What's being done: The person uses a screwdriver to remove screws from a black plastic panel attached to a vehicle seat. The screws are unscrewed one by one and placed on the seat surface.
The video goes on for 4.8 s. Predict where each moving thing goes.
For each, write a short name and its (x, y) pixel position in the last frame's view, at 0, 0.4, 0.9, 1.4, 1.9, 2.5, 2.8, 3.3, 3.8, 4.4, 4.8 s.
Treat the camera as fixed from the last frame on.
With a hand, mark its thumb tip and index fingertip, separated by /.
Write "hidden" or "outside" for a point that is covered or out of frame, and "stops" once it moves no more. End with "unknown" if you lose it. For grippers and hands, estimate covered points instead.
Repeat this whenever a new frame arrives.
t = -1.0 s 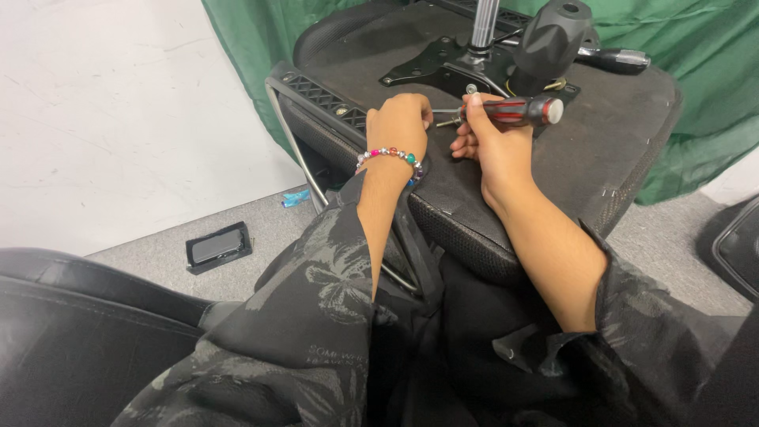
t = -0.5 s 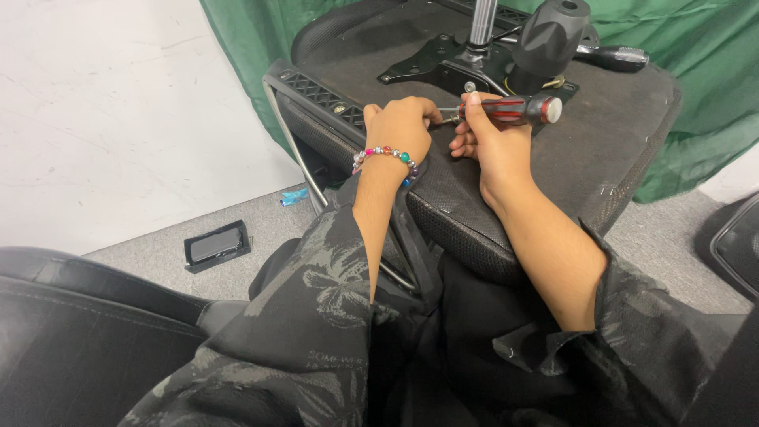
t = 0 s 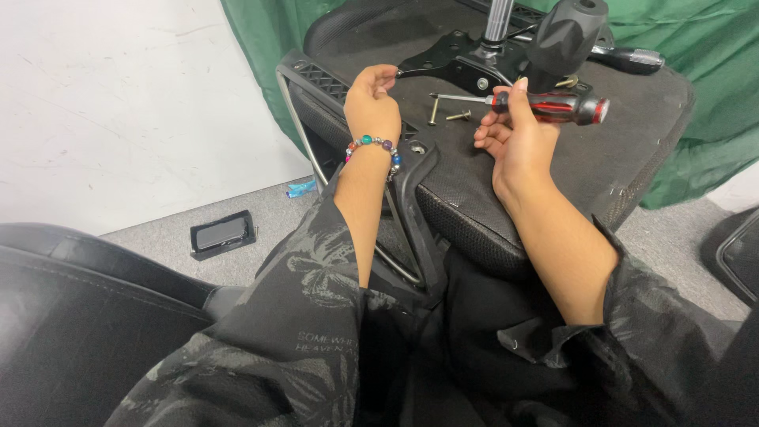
red and black screwdriver: (540, 106) (530, 109) (529, 106) (532, 106) (486, 58) (443, 23) (430, 28) (415, 35) (404, 25) (378, 14) (375, 14)
long silver screw: (434, 109) (439, 112) (440, 115) (430, 114) (452, 108) stops
left hand: (378, 90)/(392, 70) (387, 99)/(387, 84) (442, 121)/(443, 114) (440, 118)/(430, 107) (369, 126)/(351, 108) (397, 122)/(392, 102) (396, 124)/(392, 103) (393, 119)/(392, 107) (394, 115)/(380, 110) (390, 118)/(377, 120) (387, 117)/(378, 118)
right hand: (522, 80)/(496, 97) (508, 87)/(492, 91) (515, 84)/(489, 99) (512, 89)/(507, 84) (440, 67)/(447, 58) (419, 42)/(424, 28) (409, 50)/(415, 29) (395, 59)/(401, 30) (382, 75)/(401, 46) (371, 70)/(373, 46) (369, 48)/(376, 63)

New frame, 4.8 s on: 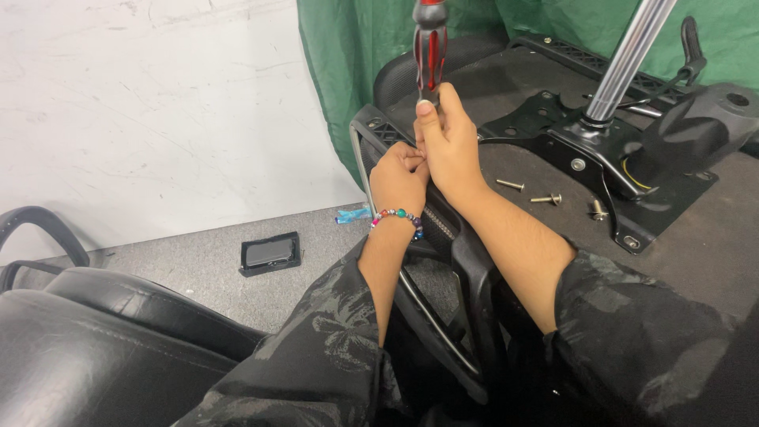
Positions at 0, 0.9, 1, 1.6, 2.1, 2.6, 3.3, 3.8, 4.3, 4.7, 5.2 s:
red and black screwdriver: (428, 68) (420, 71) (425, 70) (415, 72) (435, 64) (425, 67) (436, 70) (426, 70) (435, 71) (436, 67) (407, 72)
left hand: (430, 161)/(420, 160) (430, 169)/(424, 156) (429, 165)/(426, 154) (404, 91)/(411, 72) (442, 89)/(432, 79) (452, 87)/(406, 91) (446, 103)/(445, 79) (455, 97)/(426, 89) (454, 104)/(425, 90) (436, 101)/(435, 74) (438, 104)/(402, 103)
right hand: (420, 100)/(425, 112) (433, 88)/(408, 103) (436, 88)/(412, 104) (432, 94)/(415, 113) (450, 90)/(414, 118) (416, 129)/(424, 122) (424, 129)/(418, 127) (426, 128)/(419, 132) (419, 131)/(423, 128) (426, 128)/(433, 132) (416, 139)/(421, 129)

